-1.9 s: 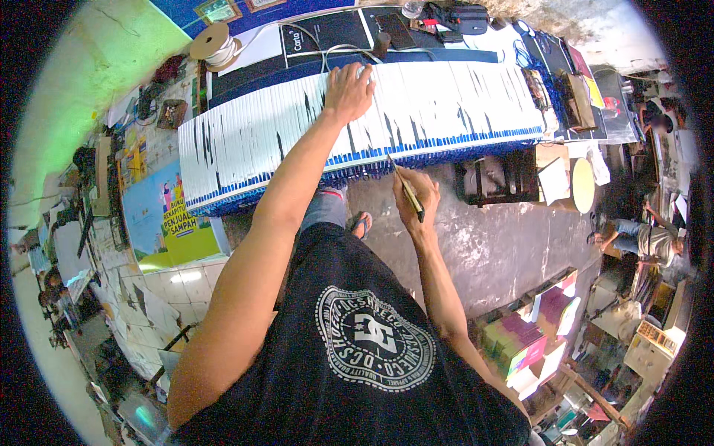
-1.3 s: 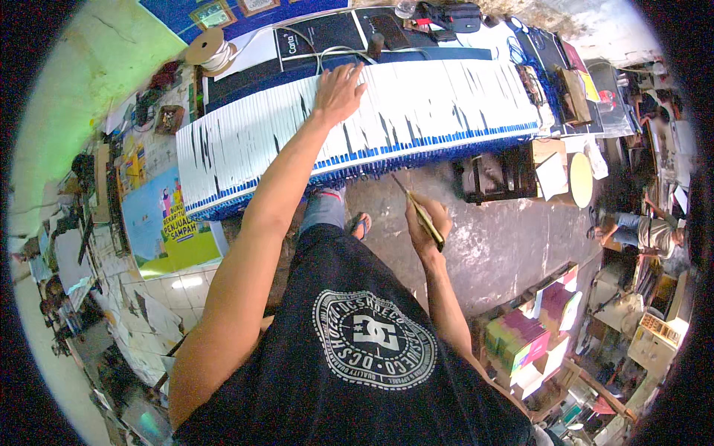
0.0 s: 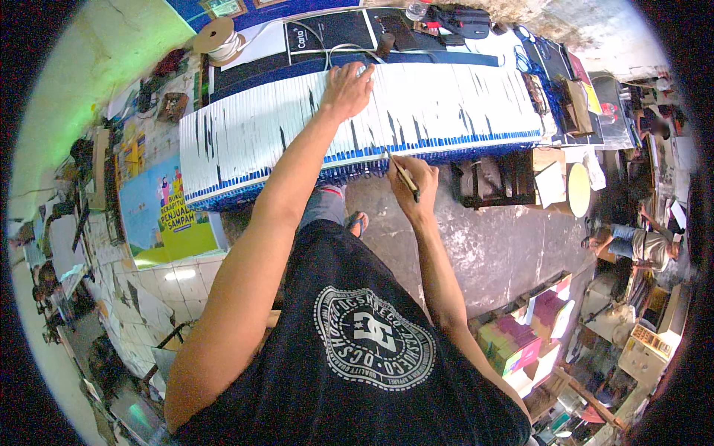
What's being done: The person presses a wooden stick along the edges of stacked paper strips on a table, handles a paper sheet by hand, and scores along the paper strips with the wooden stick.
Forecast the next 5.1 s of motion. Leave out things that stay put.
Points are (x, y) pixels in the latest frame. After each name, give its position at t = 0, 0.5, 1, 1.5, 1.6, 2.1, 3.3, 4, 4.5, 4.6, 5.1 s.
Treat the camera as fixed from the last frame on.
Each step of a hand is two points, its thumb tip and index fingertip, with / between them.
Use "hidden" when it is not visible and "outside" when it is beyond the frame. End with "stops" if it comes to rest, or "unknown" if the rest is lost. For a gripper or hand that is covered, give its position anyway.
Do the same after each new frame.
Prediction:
wooden stick tool with dark end: (404, 176) (402, 182) (405, 190) (393, 189) (397, 201) (418, 176) (402, 190) (398, 191) (416, 214) (421, 200) (390, 150)
left hand: (370, 83)/(371, 66) (371, 83)/(370, 65) (370, 83)/(368, 65) (372, 81)/(369, 63) (371, 85)/(368, 66) (368, 84)/(364, 65) (366, 84)/(363, 66) (366, 84)/(362, 66) (364, 83)/(357, 65) (361, 83)/(355, 65) (363, 83)/(363, 66)
right hand: (390, 169)/(394, 159) (392, 169)/(395, 164) (395, 180)/(397, 171) (387, 181)/(389, 174) (389, 194)/(390, 189) (403, 161)/(409, 153) (393, 178)/(395, 170) (388, 179)/(391, 170) (405, 202)/(409, 195) (409, 185)/(414, 177) (380, 143)/(383, 134)

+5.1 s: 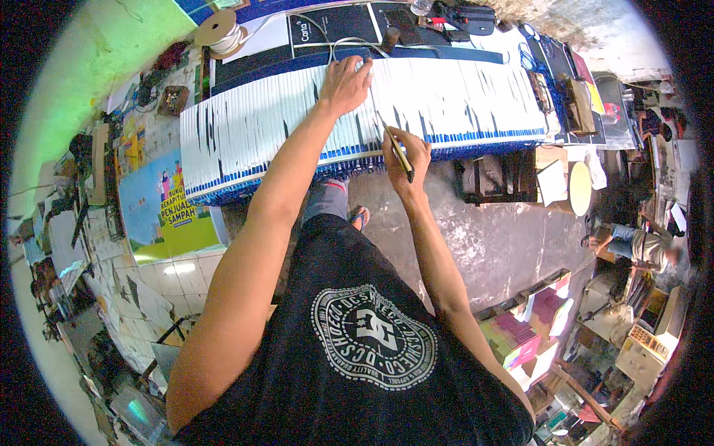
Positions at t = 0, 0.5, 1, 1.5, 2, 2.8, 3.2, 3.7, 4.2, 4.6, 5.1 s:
wooden stick tool with dark end: (396, 146) (397, 173) (398, 181) (400, 188) (422, 189) (388, 154) (395, 184) (391, 184) (391, 189) (426, 231) (383, 140)
left hand: (370, 78)/(369, 60) (370, 78)/(368, 60) (370, 77)/(368, 60) (371, 78)/(369, 60) (366, 76)/(363, 57) (364, 78)/(366, 59) (365, 79)/(365, 61) (365, 78)/(364, 60) (365, 78)/(364, 60) (358, 77)/(354, 59) (361, 79)/(360, 61)
right hand: (386, 139)/(390, 129) (388, 163)/(390, 156) (389, 169)/(391, 163) (390, 175)/(392, 169) (406, 169)/(412, 161) (377, 148)/(380, 141) (386, 170)/(388, 164) (383, 171)/(386, 164) (381, 179)/(384, 165) (411, 216)/(416, 211) (374, 131)/(377, 122)

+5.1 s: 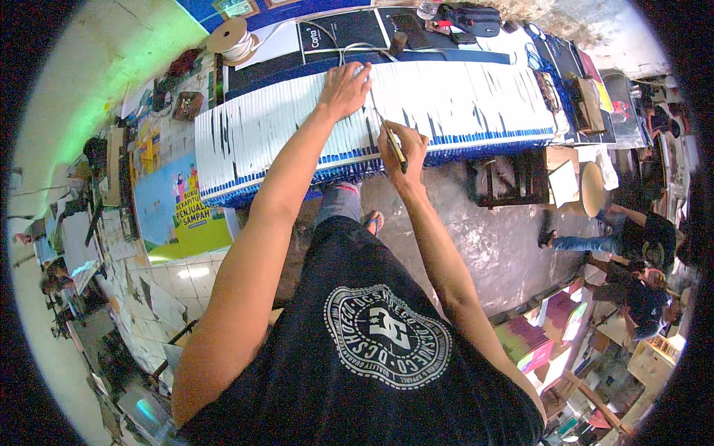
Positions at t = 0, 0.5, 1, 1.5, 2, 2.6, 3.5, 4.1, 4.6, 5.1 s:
wooden stick tool with dark end: (393, 142) (400, 184) (397, 187) (398, 193) (426, 220) (390, 163) (392, 186) (392, 196) (418, 216) (380, 140)
right hand: (384, 132)/(386, 124) (390, 168)/(392, 164) (390, 173)/(391, 167) (389, 180)/(391, 173) (415, 204)/(419, 197) (379, 151)/(381, 144) (385, 172)/(386, 164) (382, 191)/(387, 171) (407, 203)/(411, 197) (373, 136)/(376, 123)

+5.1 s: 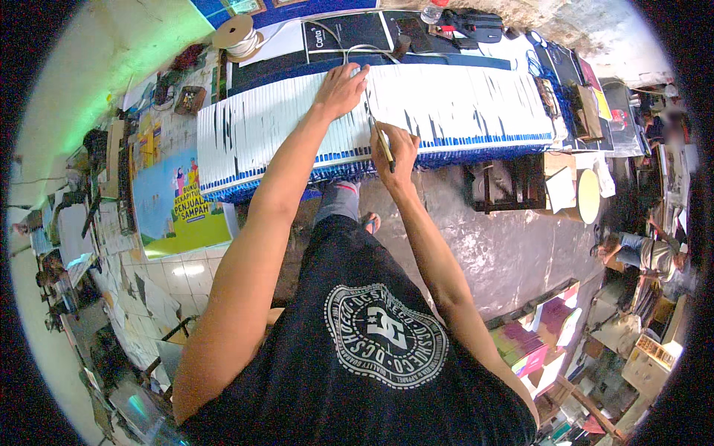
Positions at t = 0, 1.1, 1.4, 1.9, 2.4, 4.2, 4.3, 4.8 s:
wooden stick tool with dark end: (382, 140) (387, 190) (388, 190) (387, 198) (419, 225) (384, 196) (385, 197) (416, 215)
right hand: (375, 136)/(378, 123) (379, 176)/(383, 166) (378, 178)/(382, 167) (379, 185)/(383, 172) (407, 203)/(412, 198) (376, 181)/(379, 168) (377, 182)/(379, 170) (403, 197)/(408, 189)

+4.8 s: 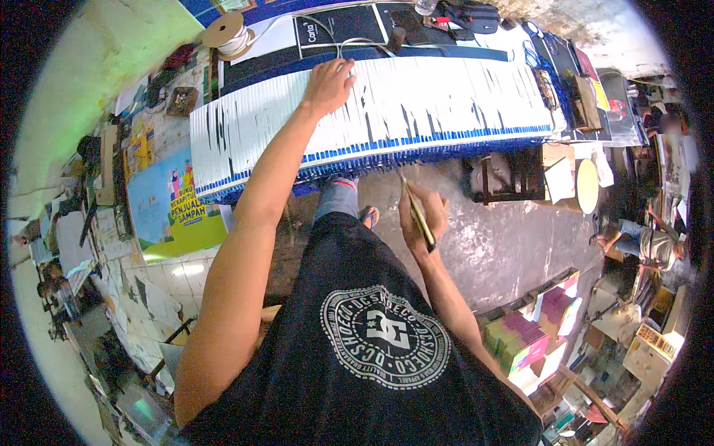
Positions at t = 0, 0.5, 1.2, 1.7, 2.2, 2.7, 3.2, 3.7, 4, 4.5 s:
wooden stick tool with dark end: (417, 213) (375, 146) (381, 191) (379, 189) (379, 192) (381, 200) (399, 175) (372, 140) (377, 147) (382, 186)
right hand: (403, 194)/(408, 186) (366, 140)/(369, 129) (372, 176)/(374, 168) (370, 176)/(373, 165) (371, 178)/(374, 165) (371, 186)/(374, 178) (385, 162)/(388, 154) (365, 131)/(366, 124) (366, 139)/(367, 133) (369, 172)/(372, 165)

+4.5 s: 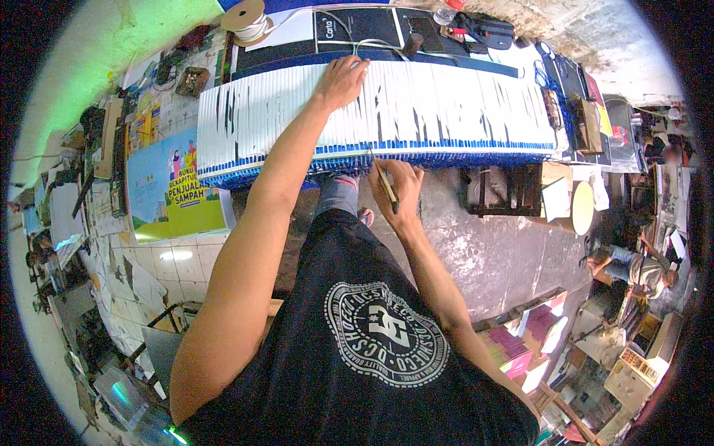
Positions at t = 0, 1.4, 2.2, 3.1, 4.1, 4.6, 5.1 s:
wooden stick tool with dark end: (386, 185) (379, 187) (405, 210) (380, 190) (376, 192) (372, 189) (371, 194)
right hand: (374, 170)/(378, 164) (370, 173)/(374, 163) (389, 190)/(395, 181) (370, 175)/(373, 167) (367, 177)/(370, 167) (365, 172)/(369, 162) (363, 181)/(367, 172)

